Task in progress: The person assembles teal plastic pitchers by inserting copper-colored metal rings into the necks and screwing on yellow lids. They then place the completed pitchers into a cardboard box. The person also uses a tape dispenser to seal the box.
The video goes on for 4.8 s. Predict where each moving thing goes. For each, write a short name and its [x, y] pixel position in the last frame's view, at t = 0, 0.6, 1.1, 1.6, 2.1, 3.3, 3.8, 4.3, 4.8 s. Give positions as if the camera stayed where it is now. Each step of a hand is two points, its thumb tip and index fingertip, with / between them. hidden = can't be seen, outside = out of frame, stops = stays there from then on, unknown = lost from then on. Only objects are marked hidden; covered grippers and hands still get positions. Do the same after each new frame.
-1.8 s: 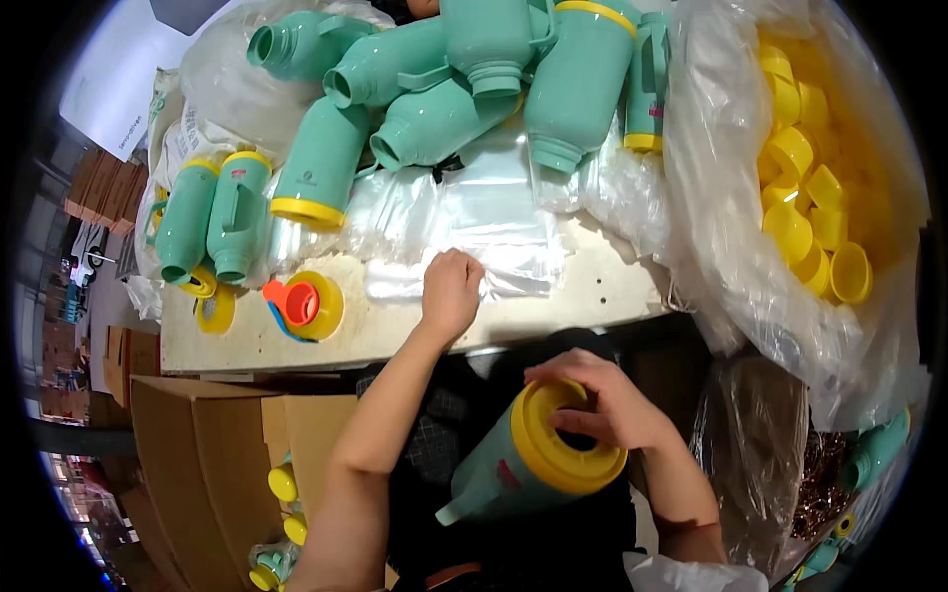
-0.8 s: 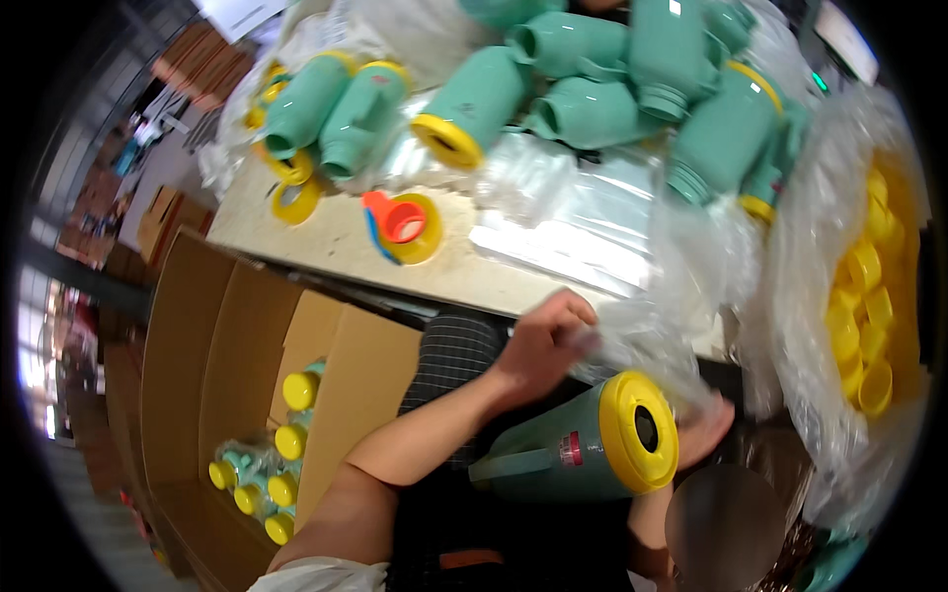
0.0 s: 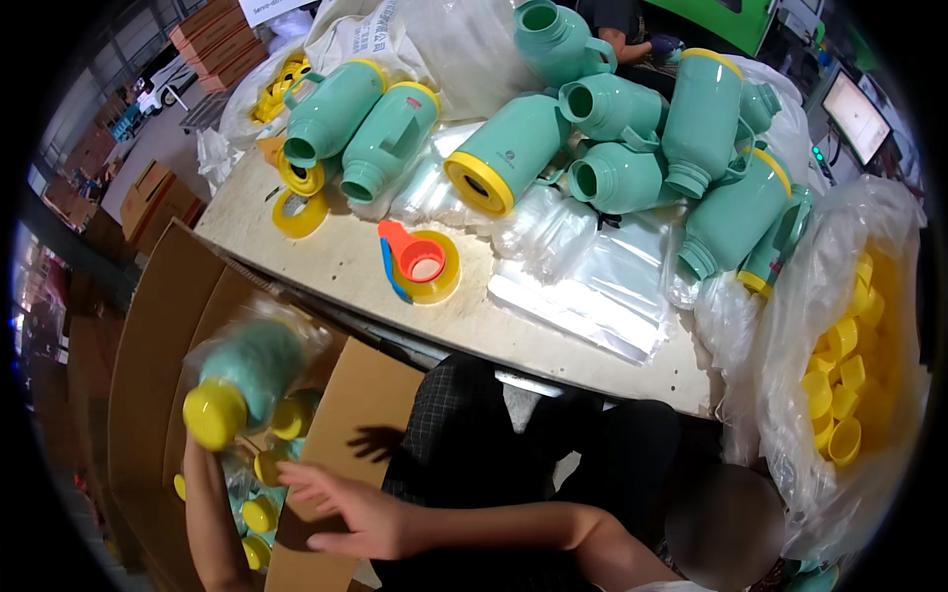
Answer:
teal pitcher with yellow base: [249, 370] [323, 377] stops
teal pitcher with yellow base: [508, 152] [513, 145] [483, 457] [500, 474] [509, 476] [517, 502] [514, 501] [521, 502] [562, 449]
copper metal ring: hidden hidden hidden hidden [761, 591] [533, 472] [528, 472] [537, 497] [571, 514]
yellow plastic lid: [215, 414] [319, 360] stops
left hand: [232, 384]/[221, 369] [266, 337]/[253, 326] [417, 436]/[460, 412] [540, 377]/[535, 386] [534, 391]/[517, 392] [513, 441]/[525, 408] [497, 468]/[492, 438] [527, 444]/[543, 440] [521, 473]/[535, 461]
right hand: [323, 535]/[296, 460] [501, 188]/[520, 139] [526, 513]/[516, 444] [763, 581]/[762, 579] [773, 591]/outside [553, 482]/[569, 473] [564, 473]/[567, 457] [566, 434]/[554, 425] [626, 580]/[650, 556]

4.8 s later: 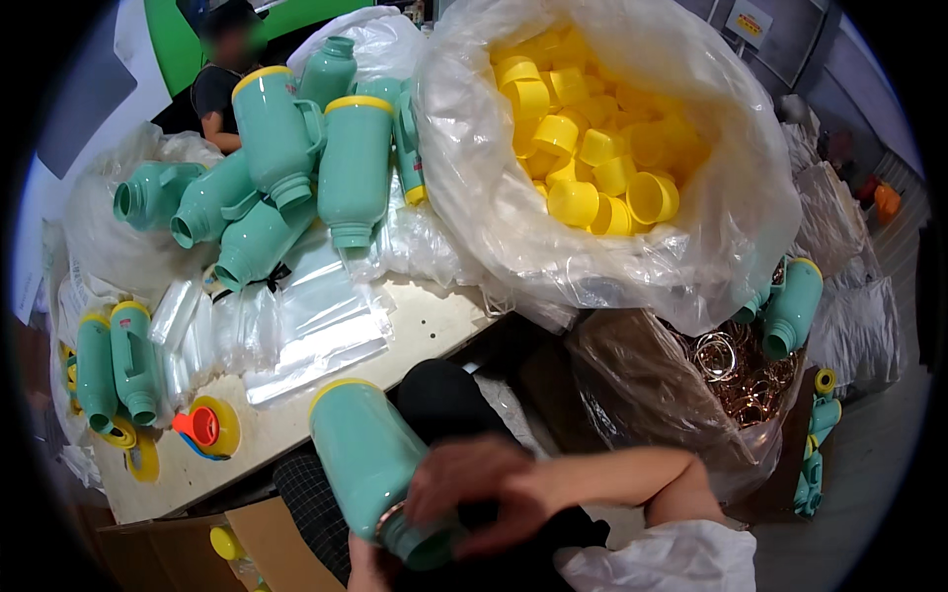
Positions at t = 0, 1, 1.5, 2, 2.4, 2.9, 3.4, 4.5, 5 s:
teal pitcher with yellow base: [373, 466] [426, 479] [434, 487] [431, 479] [431, 479] [302, 548] outside hidden hidden
teal pitcher with yellow base: [355, 167] [355, 167] [355, 167] [355, 167] [355, 167] [355, 167] [355, 167] [455, 509] [388, 505]
clear plastic bag: hidden [284, 355] [319, 333] [328, 336] [371, 357] [254, 549] outside hidden hidden
left hand: [369, 506]/[380, 486] [366, 537]/[357, 497] [326, 347]/[324, 348] [316, 377]/[332, 384] [350, 435]/[336, 419] outside outside [511, 540]/[514, 469] [360, 457]/[347, 419]
right hand: [454, 547]/[431, 521] [452, 403]/[422, 367] [406, 432]/[395, 411] [384, 375]/[379, 361] [487, 361]/[484, 359] [404, 589]/[362, 557] [361, 507]/[332, 481] [599, 454]/[584, 476] [724, 366]/[730, 364]

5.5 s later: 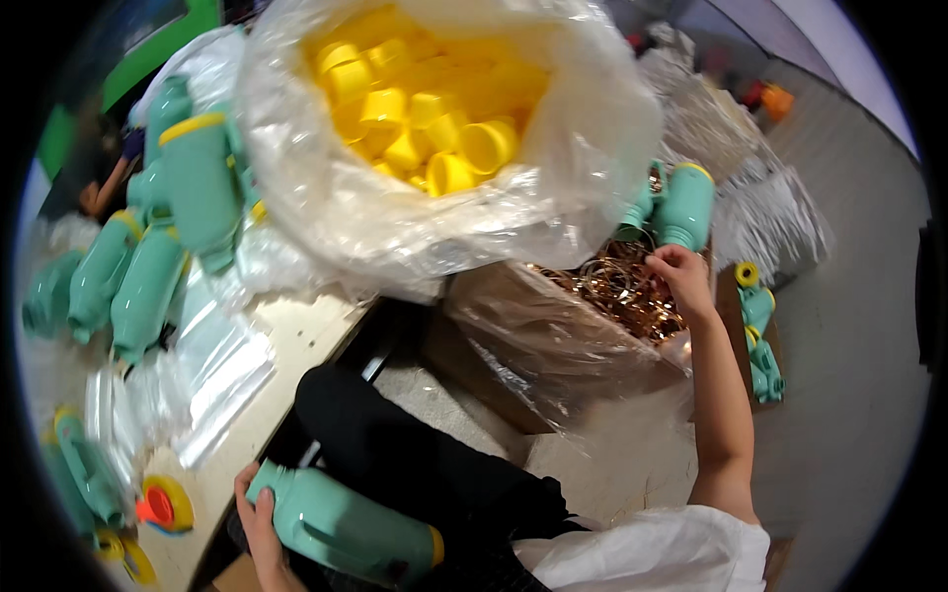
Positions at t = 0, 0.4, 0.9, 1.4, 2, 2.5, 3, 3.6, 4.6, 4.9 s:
teal pitcher with yellow base: [348, 527] [334, 528] [330, 536] [323, 540] [314, 538] [329, 538] [335, 522] [314, 480] [333, 482] [335, 483]
copper metal ring: [625, 269] [291, 397] [269, 497] [293, 517] [301, 519] [322, 523] [317, 501] [359, 515] hidden hidden
left hand: [269, 488]/[259, 464] [283, 513]/[254, 476] [257, 508]/[238, 473] [278, 526]/[255, 504] [304, 532]/[265, 507] [290, 532]/[279, 497] [269, 484]/[269, 469] [324, 523]/[308, 499] [336, 537]/[318, 508] [250, 410]/[246, 409]
right hand: [648, 261]/[653, 265] [317, 383]/[322, 382] [302, 499]/[287, 493] [305, 499]/[299, 489] [310, 505]/[292, 476] [314, 478]/[293, 477] [280, 476]/[259, 455] [489, 156]/[496, 120] [330, 441]/[298, 413] [371, 459]/[314, 425]

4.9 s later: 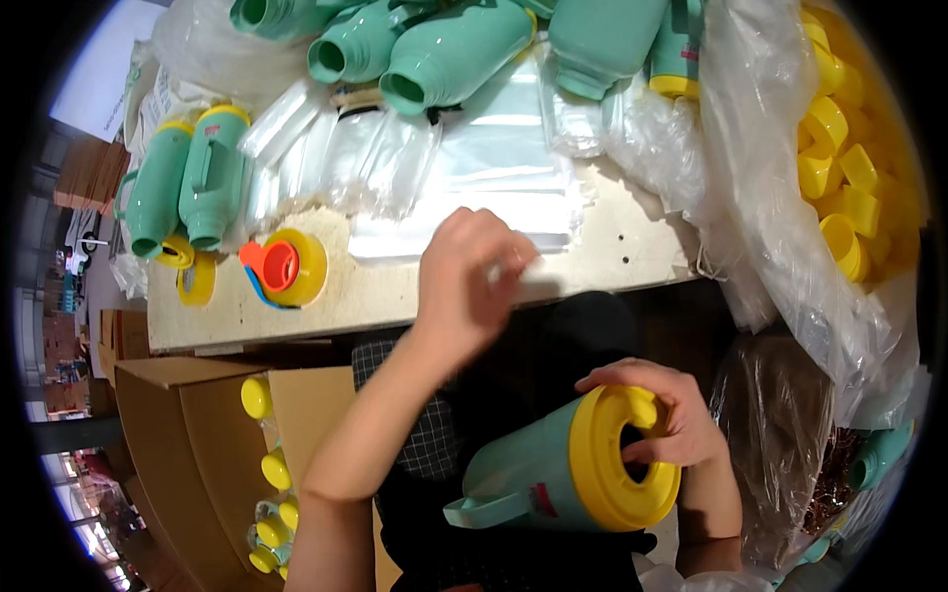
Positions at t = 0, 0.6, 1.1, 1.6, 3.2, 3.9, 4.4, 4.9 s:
teal pitcher with yellow base: [570, 466] [564, 446] [564, 446] [427, 393] [266, 506] stops
teal pitcher with yellow base: [604, 38] [604, 38] [604, 38] [604, 38] [543, 244] [458, 455] [474, 450] [478, 477]
copper metal ring: hidden hidden hidden hidden hidden [839, 452] [834, 451] [463, 406]
clear plastic bag: [481, 185] [511, 217] [595, 319] [409, 371] hidden hidden hidden hidden
left hand: [513, 280]/[512, 279] [508, 280]/[525, 295] [476, 381]/[455, 354] [415, 468]/[386, 438] [398, 319]/[465, 303] [389, 383]/[436, 326] [406, 375]/[442, 331] [415, 419]/[436, 358]
right hand: [617, 459]/[596, 378] [541, 318]/[542, 286] [684, 368]/[675, 366] [486, 493]/[475, 437] [580, 252]/[646, 179] [833, 447]/[837, 440] [844, 451]/[849, 448] [501, 434]/[502, 424]

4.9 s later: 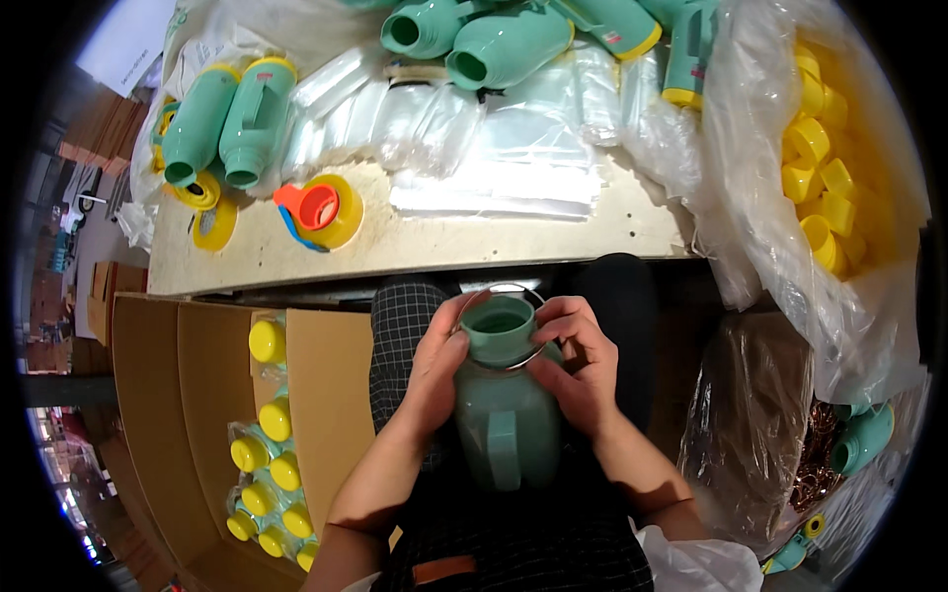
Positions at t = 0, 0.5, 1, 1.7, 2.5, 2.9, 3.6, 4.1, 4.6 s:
teal pitcher with yellow base: [505, 403] [510, 403] [518, 409] [528, 421] [526, 331] [460, 257] [422, 349] [455, 389] [432, 393]
copper metal ring: [502, 326] [506, 361] [516, 379] [529, 422] [543, 404] [512, 338] hidden hidden hidden
yellow plastic lid: hidden hidden hidden hidden [827, 244] [784, 228] [510, 451] hidden hidden
yellow plastic lid: hidden hidden hidden hidden hidden [821, 241] [521, 389] [531, 383] [601, 307]
left hand: [460, 331]/[475, 288] [496, 378]/[471, 311] [489, 390]/[485, 321] [506, 354]/[528, 338] [484, 388]/[481, 343] [436, 328]/[418, 287] [377, 378]/[375, 348] [399, 413]/[389, 378] [362, 435]/[360, 399]
right hand: [532, 356]/[537, 341] [533, 370]/[554, 336] [561, 372]/[558, 331] [533, 341]/[528, 323] [823, 226]/[843, 223] [801, 246]/[812, 214] [535, 443]/[512, 417] [535, 408]/[515, 401] [642, 284]/[632, 271]

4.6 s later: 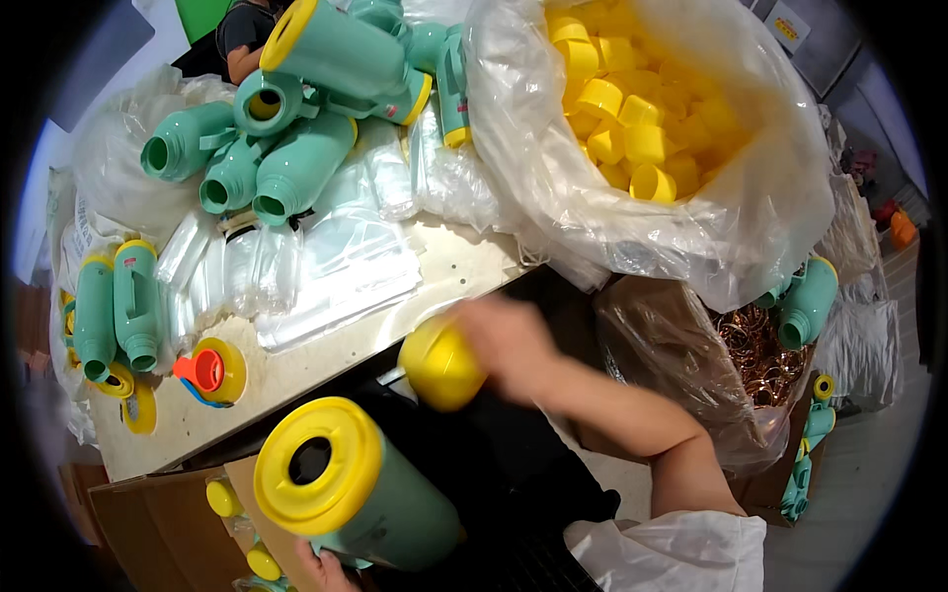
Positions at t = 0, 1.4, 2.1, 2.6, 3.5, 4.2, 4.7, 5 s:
teal pitcher with yellow base: outside outside outside outside outside [237, 561] stops
teal pitcher with yellow base: [360, 491] [422, 423] [422, 423] [355, 473] [267, 569] stops
teal pitcher with yellow base: [338, 53] [338, 53] [338, 53] [338, 53] [419, 249] [448, 242] [451, 233] [434, 351]
yellow plastic lid: outside outside outside outside outside [226, 564] stops
clear plastic bag: hidden hidden hidden outside outside [274, 590] hidden hidden
clear plastic bag: [344, 274] [325, 259] [426, 321] [348, 444] [242, 552] [242, 552] hidden hidden
left hand: [320, 546]/[305, 518] [303, 262]/[318, 268] [353, 365]/[342, 355] [393, 545]/[350, 532] [269, 582]/[256, 586] outside [262, 500]/[271, 505] [233, 393]/[268, 367]
right hand: [469, 326]/[457, 319] [383, 334]/[377, 334] [489, 293]/[493, 295] [460, 531]/[429, 492] [432, 327]/[430, 286] [467, 281]/[459, 245] [477, 281]/[494, 210] [506, 411]/[494, 319]

